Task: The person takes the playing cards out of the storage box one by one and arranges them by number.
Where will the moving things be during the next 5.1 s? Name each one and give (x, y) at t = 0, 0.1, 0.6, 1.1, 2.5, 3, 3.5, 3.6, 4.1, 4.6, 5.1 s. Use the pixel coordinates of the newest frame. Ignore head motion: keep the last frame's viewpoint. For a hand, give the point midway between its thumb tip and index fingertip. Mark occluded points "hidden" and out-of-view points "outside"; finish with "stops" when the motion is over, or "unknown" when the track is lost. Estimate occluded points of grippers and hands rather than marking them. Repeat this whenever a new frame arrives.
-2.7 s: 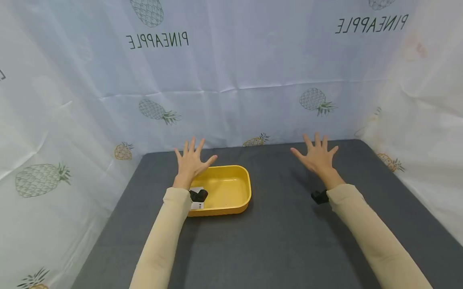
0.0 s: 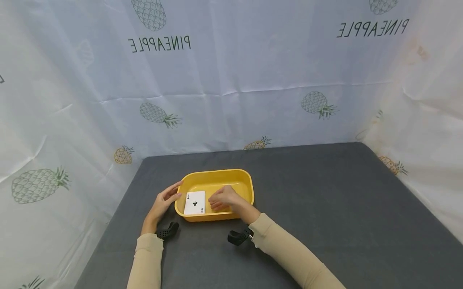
ace of clubs playing card: (195, 203) (195, 203) (195, 203) (194, 201) (209, 190) (226, 175) (249, 164) (252, 163) (267, 164) stops
right hand: (208, 203) (208, 203) (203, 202) (203, 201) (215, 192) (234, 177) (258, 167) (261, 166) (276, 166) stops

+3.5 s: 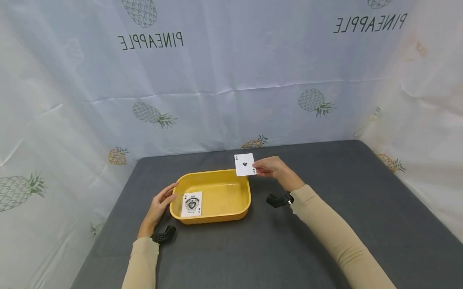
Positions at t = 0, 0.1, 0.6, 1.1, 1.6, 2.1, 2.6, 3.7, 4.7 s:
ace of clubs playing card: (245, 165) (249, 163) (264, 164) stops
right hand: (254, 167) (258, 166) (274, 166) (275, 166) (276, 168) (272, 169) (254, 174) (210, 196) (196, 206)

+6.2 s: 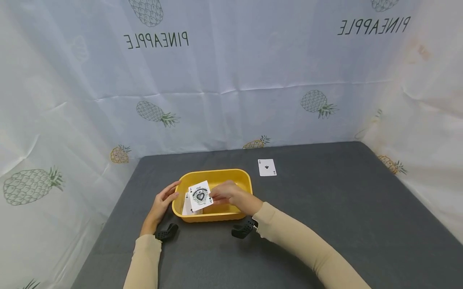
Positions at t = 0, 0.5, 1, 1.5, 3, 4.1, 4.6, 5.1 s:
ace of spades playing card: (200, 196) (216, 184) (248, 164) (277, 156) (290, 166) stops
right hand: (207, 198) (225, 185) (258, 165) (286, 157) (302, 166) (253, 184) (222, 193) (205, 204)

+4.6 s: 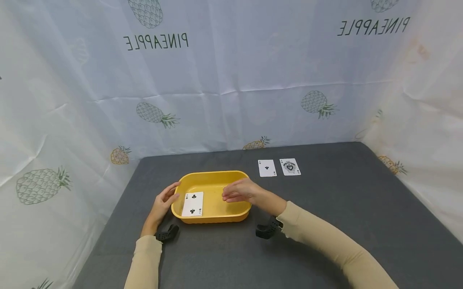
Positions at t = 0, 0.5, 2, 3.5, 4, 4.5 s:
two of clubs playing card: (192, 204) (192, 204) (196, 200) (241, 185) (266, 182) (271, 189)
right hand: (222, 194) (205, 205) (202, 203) (251, 189) (276, 187) (279, 193)

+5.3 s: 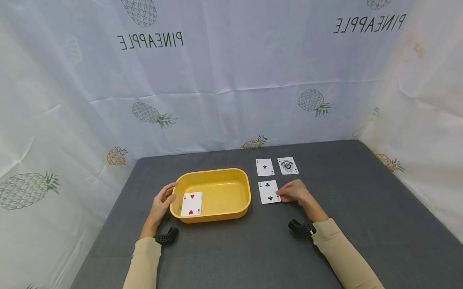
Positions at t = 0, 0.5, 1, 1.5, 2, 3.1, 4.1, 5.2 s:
two of hearts playing card: (192, 204) (192, 204) (192, 204) (192, 204) (192, 204) (190, 203) (191, 200) (204, 191)
right hand: (278, 195) (278, 197) (253, 190) (217, 202) (201, 207) (195, 208) (198, 202) (211, 196)

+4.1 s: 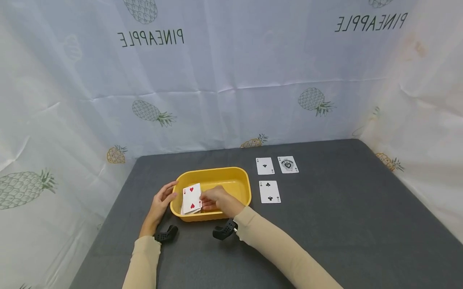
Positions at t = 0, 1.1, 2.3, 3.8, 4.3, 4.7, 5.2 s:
two of hearts playing card: (192, 198) (205, 189) (259, 180) (296, 188) (297, 190) stops
right hand: (198, 201) (211, 194) (269, 185) (305, 194) (308, 195) (297, 195) (270, 192)

